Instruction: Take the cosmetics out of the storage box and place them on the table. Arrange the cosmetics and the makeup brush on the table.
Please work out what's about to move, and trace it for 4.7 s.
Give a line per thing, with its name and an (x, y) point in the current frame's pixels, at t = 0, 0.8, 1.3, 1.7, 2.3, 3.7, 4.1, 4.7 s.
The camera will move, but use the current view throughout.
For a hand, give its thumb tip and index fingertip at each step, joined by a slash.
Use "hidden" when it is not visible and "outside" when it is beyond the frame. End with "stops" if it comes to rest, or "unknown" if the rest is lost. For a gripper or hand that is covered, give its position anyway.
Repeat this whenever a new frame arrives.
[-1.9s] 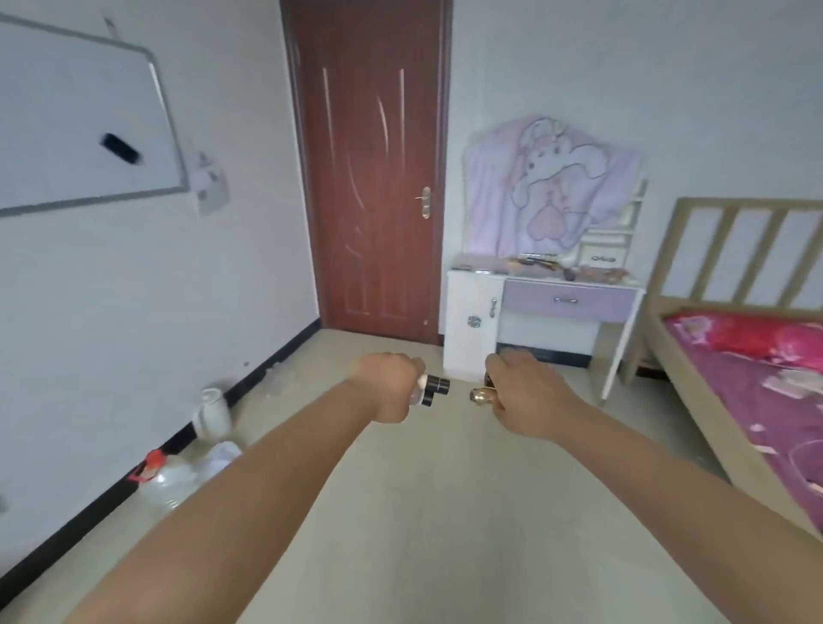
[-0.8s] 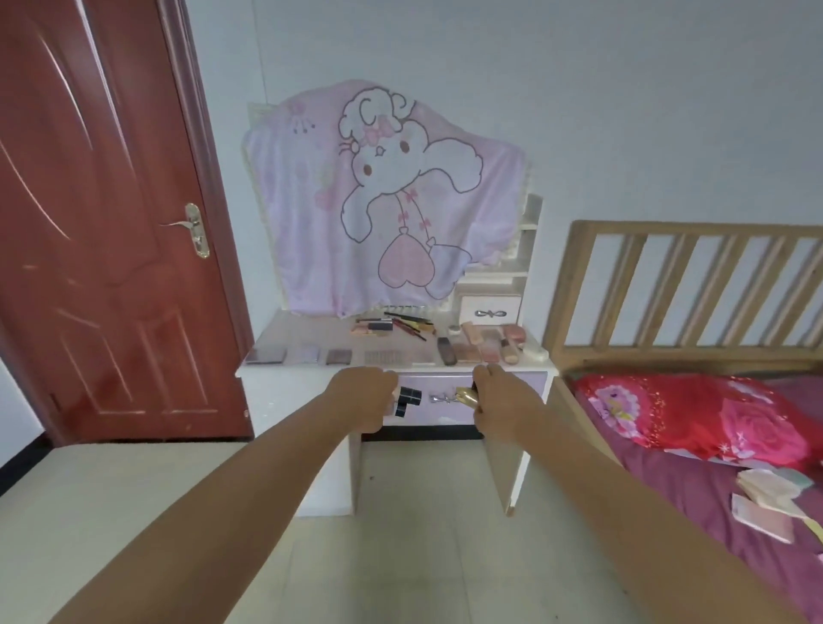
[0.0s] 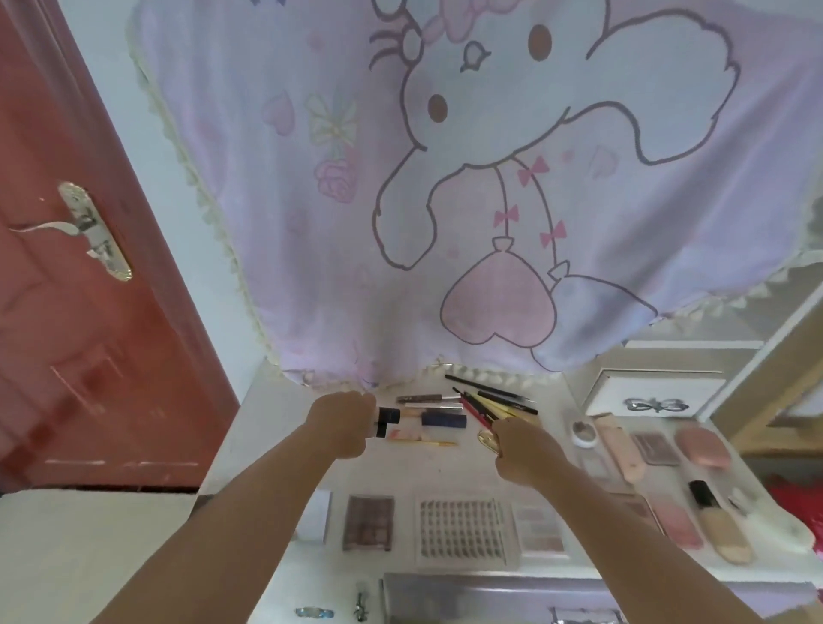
bunch of small black-capped cosmetic tubes: (385, 421) (415, 427) (395, 429) stops
gold tube bunched with a small bottle: (489, 439) (467, 429) (483, 443) stops
dark rectangular powder compact with mirror: (225, 514) (225, 514) (225, 514) (225, 514) (214, 516) (122, 305) (142, 343) (175, 473)
left hand: (362, 420)/(366, 403) (412, 420)/(410, 397) (316, 516)/(310, 494) outside/(140, 607) (111, 577)/(119, 548) (125, 340)/(155, 283) (130, 366)/(173, 302) (161, 512)/(202, 470)
right hand: (504, 450)/(494, 439) (478, 479)/(480, 442) (430, 492)/(429, 476) (269, 572)/(273, 545) (228, 587)/(231, 532) (90, 324)/(140, 308) (158, 335)/(174, 329) (211, 427)/(233, 453)

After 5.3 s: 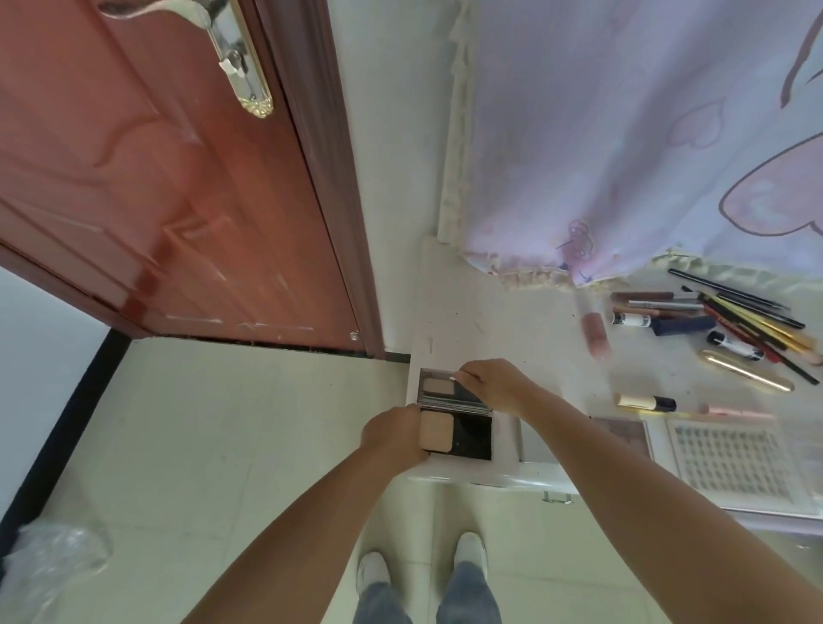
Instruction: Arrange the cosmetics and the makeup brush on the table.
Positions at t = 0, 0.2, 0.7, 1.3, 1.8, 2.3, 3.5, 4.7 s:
small silver square compact: (536, 443) (536, 443) (540, 436) (567, 317) (619, 191) (524, 259) (558, 437) (578, 444)
left hand: (423, 445)/(418, 417) (425, 443)/(417, 414) (453, 462)/(469, 432) (537, 346)/(540, 257) (605, 190)/(536, 150) (514, 296)/(525, 208) (541, 467)/(531, 412) (533, 469)/(518, 447)
right hand: (455, 369)/(461, 383) (459, 360)/(459, 370) (542, 465)/(532, 407) (555, 344)/(557, 327) (634, 195)/(615, 221) (517, 293)/(530, 281) (577, 459)/(570, 428) (618, 442)/(602, 402)

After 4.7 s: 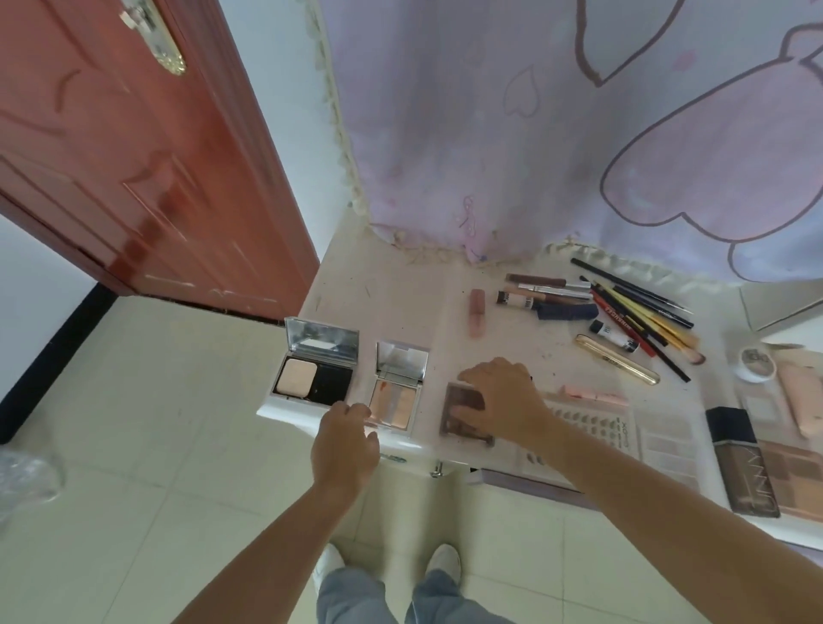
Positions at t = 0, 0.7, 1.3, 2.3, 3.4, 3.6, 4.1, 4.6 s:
brown nine-pan eyeshadow palette: (468, 413) (492, 401) (512, 313) (485, 299) (446, 309) (447, 341) (453, 437) (446, 428)
left hand: (370, 420)/(365, 401) (463, 428)/(457, 344) (483, 369)/(474, 253) (406, 323)/(397, 197) (380, 329)/(397, 250) (394, 365)/(391, 285) (426, 454)/(421, 423) (417, 444)/(409, 432)
right hand: (449, 402)/(454, 368) (487, 436)/(474, 372) (531, 338)/(530, 292) (509, 269)/(508, 274) (461, 317)/(433, 247) (466, 287)/(442, 298) (485, 370)/(473, 393) (481, 380)/(473, 394)

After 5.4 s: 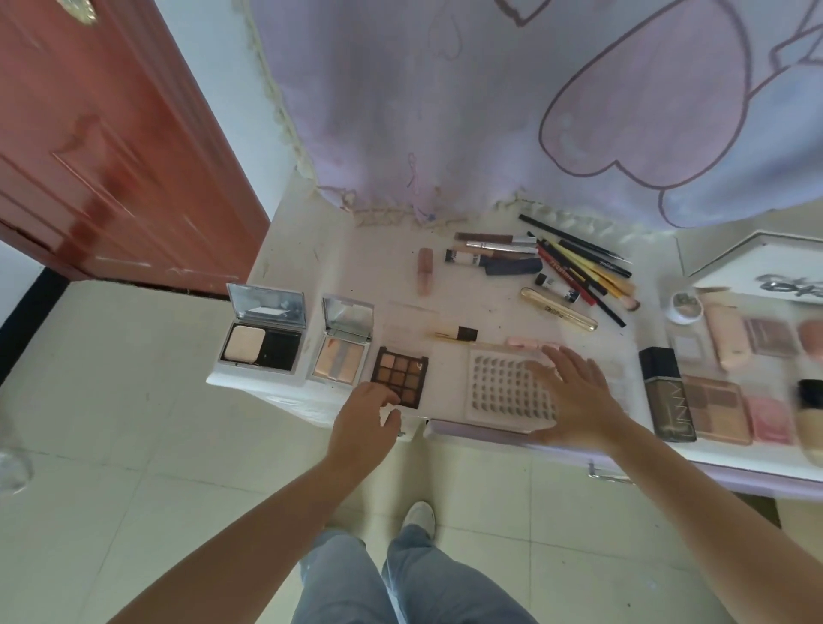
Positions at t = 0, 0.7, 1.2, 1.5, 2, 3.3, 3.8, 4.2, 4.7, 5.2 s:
clear box of false eyelashes: (511, 387) (508, 379) (508, 333) (525, 324) (595, 288) (494, 403) (499, 416) (493, 428) (495, 397) (500, 394)
left hand: (392, 402)/(394, 392) (448, 369)/(451, 359) (441, 328)/(447, 317) (477, 338)/(478, 292) (569, 279)/(569, 245) (436, 411)/(439, 385) (455, 445)/(446, 436) (447, 462)/(437, 449) (450, 428)/(444, 431) (445, 413)/(447, 432)
right hand: (518, 436)/(521, 365) (523, 421)/(518, 340) (510, 372)/(521, 306) (532, 372)/(534, 306) (603, 327)/(574, 281) (551, 286)/(546, 298) (541, 303)/(532, 300) (529, 324)/(530, 342) (534, 323)/(520, 314) (579, 370)/(563, 344)

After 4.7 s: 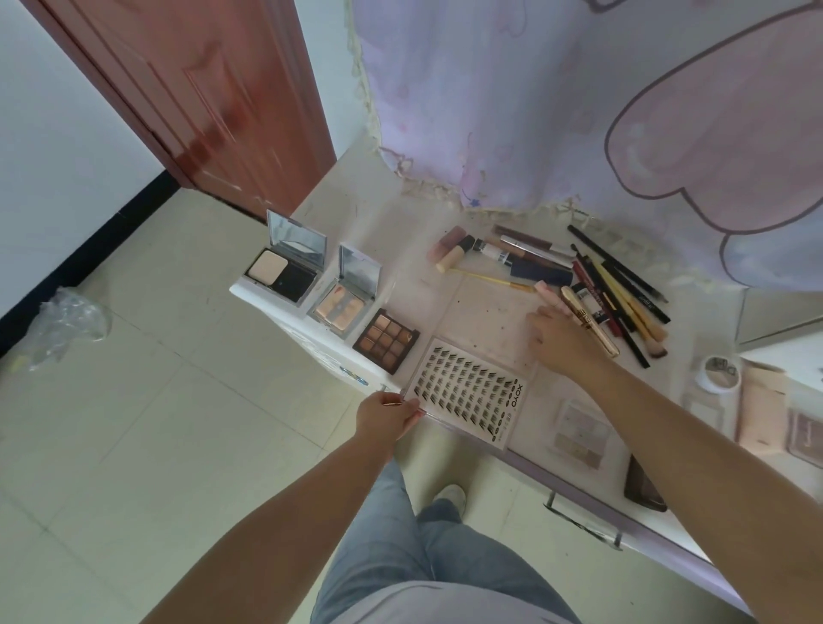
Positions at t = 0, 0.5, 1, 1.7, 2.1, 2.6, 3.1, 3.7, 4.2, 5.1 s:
clear pastel eyeshadow palette: (581, 435) (581, 435) (569, 438) (791, 216) (802, 185) (744, 229) (609, 372) (555, 441) stops
dark square foundation bottle: (644, 486) (644, 486) (644, 486) (644, 486) (644, 486) (644, 486) (644, 486) (644, 486) (662, 438) (775, 378)
black square foundation cap: (661, 421) (661, 421) (661, 421) (661, 421) (661, 421) (661, 421) (661, 421) (661, 421) (665, 417) outside
left hand: (415, 404)/(407, 403) (416, 388)/(410, 406) (514, 413)/(511, 406) (759, 234)/(778, 172) (783, 188)/(781, 116) (704, 242)/(743, 177) (557, 378)/(576, 341) (533, 451)/(532, 419) (532, 432)/(530, 407) (669, 404)/(702, 351)
right hand: (537, 334)/(529, 322) (560, 394)/(557, 365) (571, 467)/(568, 407) (744, 269)/(747, 193) (786, 229)/(764, 166) (764, 211)/(734, 207) (729, 289)/(658, 331) (593, 419)/(590, 412) (630, 423)/(636, 411) (810, 384)/outside

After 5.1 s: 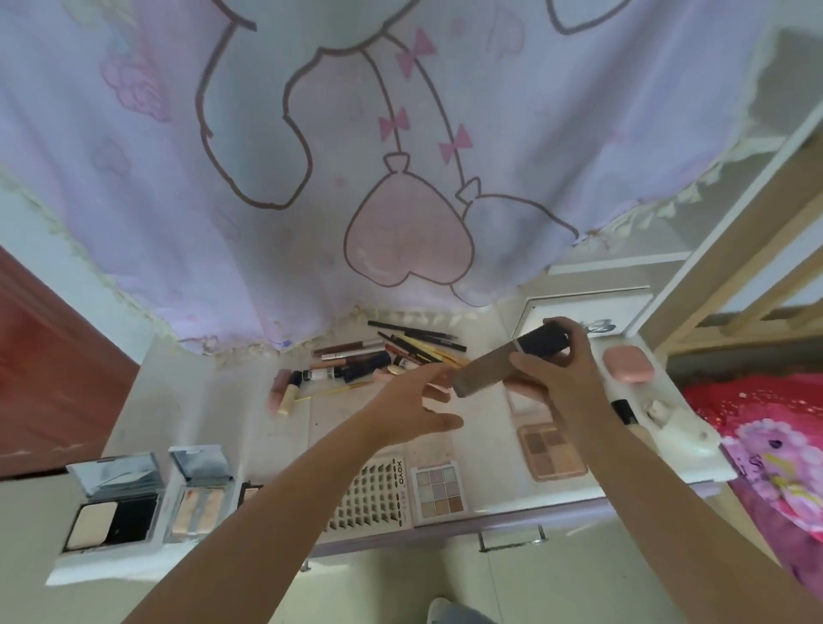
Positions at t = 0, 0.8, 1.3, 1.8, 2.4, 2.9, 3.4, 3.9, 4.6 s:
dark square foundation bottle: (489, 368) (502, 285) (425, 237) (467, 258) (493, 320) (499, 435) (489, 459) (508, 459) hidden
black square foundation cap: (541, 341) (573, 285) (624, 200) (549, 217) (550, 283) (504, 410) (498, 439) (533, 427) (533, 427)
peach four-pan contour palette: (552, 452) (552, 452) (552, 452) (552, 452) (552, 452) (552, 452) (542, 451) (557, 381) (556, 178)
left hand: (462, 417)/(462, 370) (486, 290)/(470, 255) (403, 255)/(376, 236) (455, 277)/(430, 249) (482, 342)/(471, 330) (498, 457)/(497, 432) (485, 473)/(476, 438) (499, 415)/(464, 349) (527, 218)/(526, 151)
right hand: (504, 361)/(537, 321) (504, 296)/(529, 303) (565, 237)/(573, 229) (493, 222)/(496, 235) (509, 264)/(514, 284) (566, 451)/(560, 434) (553, 484)/(532, 429) (556, 415)/(540, 361) (560, 216)/(552, 180)

